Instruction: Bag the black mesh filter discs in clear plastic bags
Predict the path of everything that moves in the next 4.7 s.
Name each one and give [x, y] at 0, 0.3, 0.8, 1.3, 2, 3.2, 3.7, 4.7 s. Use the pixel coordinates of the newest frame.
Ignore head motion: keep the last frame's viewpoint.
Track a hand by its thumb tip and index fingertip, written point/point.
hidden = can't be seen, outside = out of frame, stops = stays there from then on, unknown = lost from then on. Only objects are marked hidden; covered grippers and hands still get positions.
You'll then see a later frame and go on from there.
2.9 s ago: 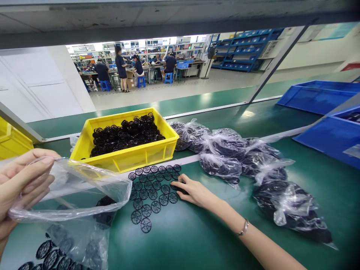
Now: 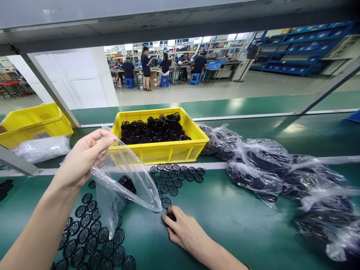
clear plastic bag: [121, 184] [122, 187] [119, 185] [123, 211] [121, 179] [124, 181] [121, 182] [134, 185]
stack of black mesh discs: [170, 217] [170, 203] [159, 210] [142, 188] hidden hidden hidden hidden
stack of black mesh discs: hidden hidden hidden hidden [179, 197] [167, 191] [162, 194] [188, 177]
left hand: [118, 135]/[114, 139] [116, 136]/[113, 140] [118, 138]/[114, 141] [141, 144]/[138, 148] [121, 133]/[118, 137] [118, 136]/[115, 140] [116, 136]/[113, 140] [136, 137]/[133, 142]
right hand: [173, 227]/[164, 219] [170, 211]/[163, 203] [160, 215]/[152, 204] [138, 191]/[130, 174] [177, 201]/[176, 198] [170, 194]/[161, 186] [160, 202]/[154, 196] [171, 174]/[165, 167]

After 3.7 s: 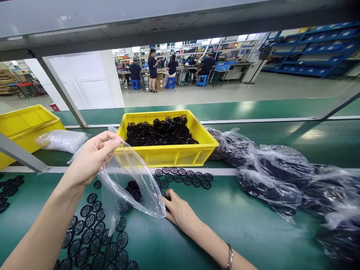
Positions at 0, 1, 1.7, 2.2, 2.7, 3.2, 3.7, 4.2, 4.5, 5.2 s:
clear plastic bag: [128, 186] [142, 190] [139, 185] [138, 181] [136, 181] [137, 182] [137, 183] [138, 191] [129, 199] [132, 182]
stack of black mesh discs: [168, 200] [200, 185] hidden hidden hidden hidden hidden hidden hidden hidden
stack of black mesh discs: hidden hidden [209, 184] [214, 178] [213, 180] [201, 180] [189, 188] [198, 171] [138, 184] hidden
left hand: [124, 139]/[121, 143] [144, 140]/[141, 145] [138, 136]/[134, 141] [133, 138]/[130, 143] [132, 139]/[128, 144] [132, 140]/[128, 145] [129, 141]/[126, 146] [139, 145]/[135, 150] [137, 141]/[133, 145] [129, 139]/[125, 145]
right hand: [165, 208]/[159, 201] [181, 182]/[175, 173] [212, 189]/[209, 183] [210, 178]/[207, 173] [210, 183]/[204, 177] [198, 182]/[194, 178] [191, 188]/[185, 182] [186, 174]/[183, 163] [124, 188]/[121, 168] [183, 178]/[179, 172]

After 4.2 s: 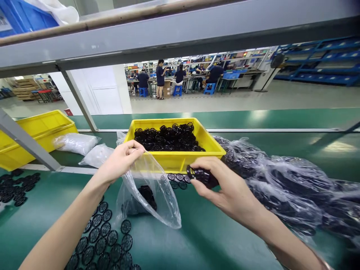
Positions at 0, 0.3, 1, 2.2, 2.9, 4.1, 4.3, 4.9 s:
clear plastic bag: [146, 191] [137, 198] [141, 184] [138, 186] [139, 185] [138, 183] [138, 185] [152, 186]
stack of black mesh discs: [202, 176] [147, 184] hidden hidden hidden hidden hidden hidden
stack of black mesh discs: hidden hidden [191, 183] [172, 192] [168, 191] [166, 178] [166, 178] hidden
left hand: [148, 149]/[144, 154] [147, 146]/[142, 150] [139, 144]/[135, 149] [134, 147]/[131, 151] [136, 147]/[133, 152] [136, 144]/[132, 149] [137, 145]/[134, 149] [159, 132]/[156, 137]
right hand: [192, 179]/[189, 169] [134, 187]/[132, 169] [189, 185]/[185, 179] [173, 194]/[169, 188] [169, 193]/[165, 187] [166, 180]/[163, 174] [166, 180]/[165, 177] [174, 187]/[171, 187]

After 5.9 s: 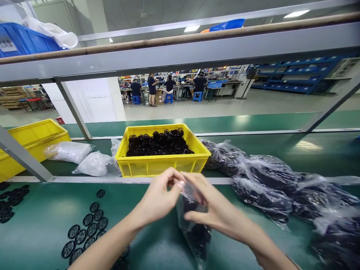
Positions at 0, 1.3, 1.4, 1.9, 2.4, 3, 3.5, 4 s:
clear plastic bag: [195, 225] [185, 215] [183, 213] [183, 216] [176, 216] [176, 212] [237, 194] [235, 147]
left hand: [183, 184]/[186, 187] [179, 175]/[186, 181] [177, 175]/[183, 184] [193, 196]/[194, 199] [188, 184]/[187, 184] [172, 185]/[170, 189] [184, 174]/[182, 163] [150, 164]/[149, 162]
right hand: [186, 207]/[179, 180] [200, 177]/[186, 169] [202, 176]/[186, 170] [197, 185]/[183, 187] [194, 199]/[186, 199] [201, 215]/[198, 224] [249, 174]/[243, 174] [214, 140]/[217, 139]

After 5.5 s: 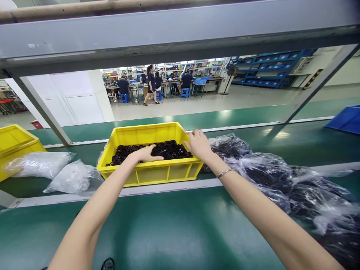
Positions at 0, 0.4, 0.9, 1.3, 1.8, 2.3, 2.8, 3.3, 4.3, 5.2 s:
handful of black mesh discs: hidden [167, 155] [167, 155] [166, 152] [172, 136] [186, 191] [183, 198] [178, 200] stops
black mesh disc: hidden hidden hidden hidden hidden hidden hidden [201, 233] outside outside
black mesh disc: hidden hidden hidden hidden hidden hidden hidden [181, 229] outside outside
black mesh disc: hidden hidden hidden hidden hidden hidden hidden [204, 214] [204, 214] [222, 254]
black mesh disc: hidden hidden hidden hidden hidden hidden hidden hidden [191, 221] [190, 244]
left hand: [161, 158]/[155, 147] [161, 162]/[160, 157] [163, 161]/[162, 157] [163, 156]/[161, 152] [169, 140]/[167, 134] [185, 199]/[183, 188] [177, 208]/[178, 185] [161, 220]/[166, 216] [193, 258]/[192, 248] [183, 233]/[189, 231]
right hand: [182, 145]/[185, 138] [171, 164]/[167, 151] [171, 163]/[165, 157] [170, 157]/[167, 153] [175, 142]/[173, 135] [189, 194]/[184, 188] [185, 205]/[178, 186] [208, 234]/[201, 227] [223, 245]/[222, 248] [233, 245]/[223, 240]

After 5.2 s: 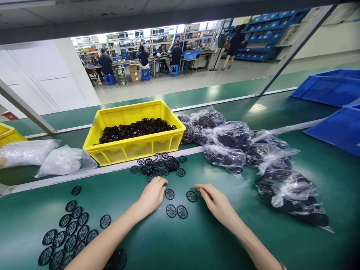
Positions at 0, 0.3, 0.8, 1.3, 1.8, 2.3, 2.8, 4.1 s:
black mesh disc: [182, 212] [181, 217] [187, 250] stops
black mesh disc: [171, 211] [170, 218] [164, 255] stops
black mesh disc: [192, 197] [184, 205] [180, 224] stops
black mesh disc: [169, 194] [172, 206] [173, 244] stops
black mesh disc: hidden hidden [149, 180] [150, 193] [151, 213] [148, 214] stops
black mesh disc: hidden hidden [178, 172] [172, 196] [165, 215] [164, 218] stops
black mesh disc: hidden hidden hidden hidden hidden [175, 173] [171, 198] [173, 215]
left hand: [165, 189]/[169, 186] [166, 205]/[175, 202] [153, 187]/[155, 184] [153, 190]/[155, 190] [156, 202]/[157, 206] [152, 173]/[151, 168] [145, 172]/[148, 172] [145, 200]/[149, 199]
right hand: [200, 189]/[194, 189] [192, 206]/[179, 200] [183, 178]/[181, 176] [178, 189]/[176, 192] [175, 203]/[167, 204] [175, 178]/[172, 177] [172, 186]/[172, 189] [169, 191]/[164, 194]

